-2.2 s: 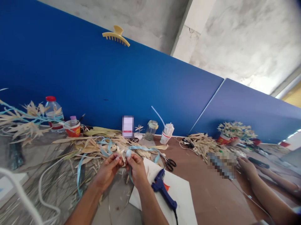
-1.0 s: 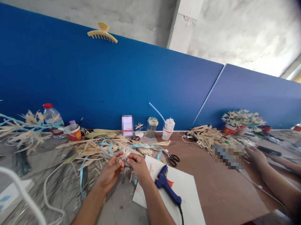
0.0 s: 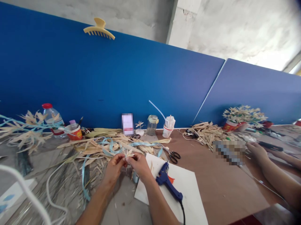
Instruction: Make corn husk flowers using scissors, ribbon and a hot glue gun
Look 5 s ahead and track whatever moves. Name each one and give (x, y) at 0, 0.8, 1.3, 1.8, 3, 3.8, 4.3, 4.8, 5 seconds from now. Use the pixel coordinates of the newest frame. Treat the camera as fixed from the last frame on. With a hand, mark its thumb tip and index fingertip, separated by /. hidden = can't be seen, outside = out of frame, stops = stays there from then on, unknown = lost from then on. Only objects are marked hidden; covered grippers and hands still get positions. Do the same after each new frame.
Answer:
corn husk flower: (127, 155) (127, 156) (124, 154) (122, 154) (120, 153) (121, 154) (123, 154) stops
light blue ribbon: (134, 175) (133, 175) (132, 168) (134, 168) (130, 169) (131, 168) (134, 168) (125, 159) (124, 160)
blue hot glue gun: (167, 181) (167, 181) (167, 181) (167, 181) (165, 177) (187, 170) (149, 167) (137, 169) (136, 170)
left hand: (128, 157)/(126, 158) (129, 159)/(127, 160) (125, 158)/(121, 156) (122, 158)/(120, 157) (123, 156)/(120, 158) (123, 157)/(120, 159) (125, 158)/(122, 158) (124, 157)/(120, 160) (124, 157)/(120, 160)

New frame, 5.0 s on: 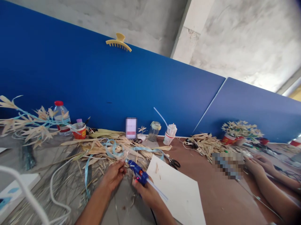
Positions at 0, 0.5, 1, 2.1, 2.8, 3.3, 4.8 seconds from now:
light blue ribbon: (127, 162) (127, 162) (127, 161) (128, 162) (134, 174) stops
blue hot glue gun: (139, 173) (138, 173) (138, 173) (141, 172) (144, 171) (146, 170) (141, 172)
right hand: (134, 181)/(134, 179) (134, 179)/(133, 179) (133, 180)/(134, 181) (135, 178)/(136, 181) (138, 175)/(139, 179) (142, 173)/(141, 178) (135, 180)/(137, 182)

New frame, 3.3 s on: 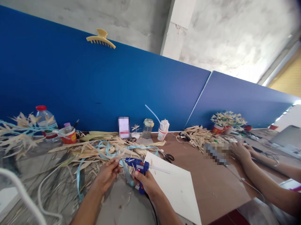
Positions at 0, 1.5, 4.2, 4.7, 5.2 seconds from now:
blue hot glue gun: (139, 168) (135, 171) (140, 170) (143, 167) (160, 170)
right hand: (134, 171)/(135, 176) (129, 178)/(132, 181) (135, 173)/(133, 177) (138, 171)/(136, 173) (163, 175)/(161, 174)

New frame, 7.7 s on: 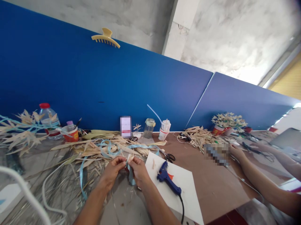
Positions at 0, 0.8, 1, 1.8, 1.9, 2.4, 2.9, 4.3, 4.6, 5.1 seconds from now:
light blue ribbon: (131, 174) (132, 175) (132, 173) (131, 175) (132, 175) (128, 164) (132, 171) hidden (132, 173) (131, 173)
right hand: (127, 160)/(128, 163) (127, 159)/(129, 163) (128, 159)/(128, 161) (128, 162)/(128, 164) (128, 160)/(128, 162) (127, 161)/(128, 163) (138, 154)/(135, 157) (135, 155)/(134, 157) (131, 158)/(132, 161) (132, 158)/(134, 161)

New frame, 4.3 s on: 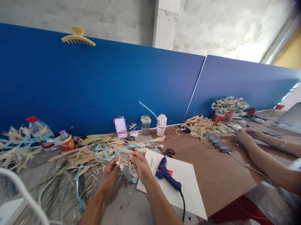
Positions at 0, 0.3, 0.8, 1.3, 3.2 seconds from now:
corn husk flower: (120, 162) (122, 163) (124, 163) (124, 164) (125, 166)

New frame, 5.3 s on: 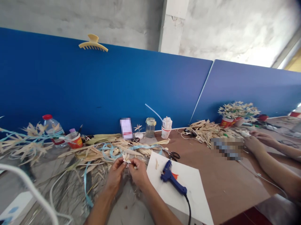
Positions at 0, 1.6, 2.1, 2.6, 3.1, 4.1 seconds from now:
corn husk flower: (126, 159) (129, 162) (128, 163) (127, 163) (125, 163) (105, 157)
light blue ribbon: (127, 163) (135, 177) (136, 180) (137, 180) (128, 167) (121, 154)
left hand: (128, 161)/(125, 159) (129, 163)/(129, 162) (130, 166)/(129, 166) (130, 165)/(129, 164) (127, 164)/(127, 162) (109, 159)/(109, 155)
right hand: (129, 165)/(126, 166) (128, 164)/(130, 168) (130, 166)/(131, 169) (127, 167)/(132, 170) (127, 167)/(130, 169) (140, 149)/(137, 146)

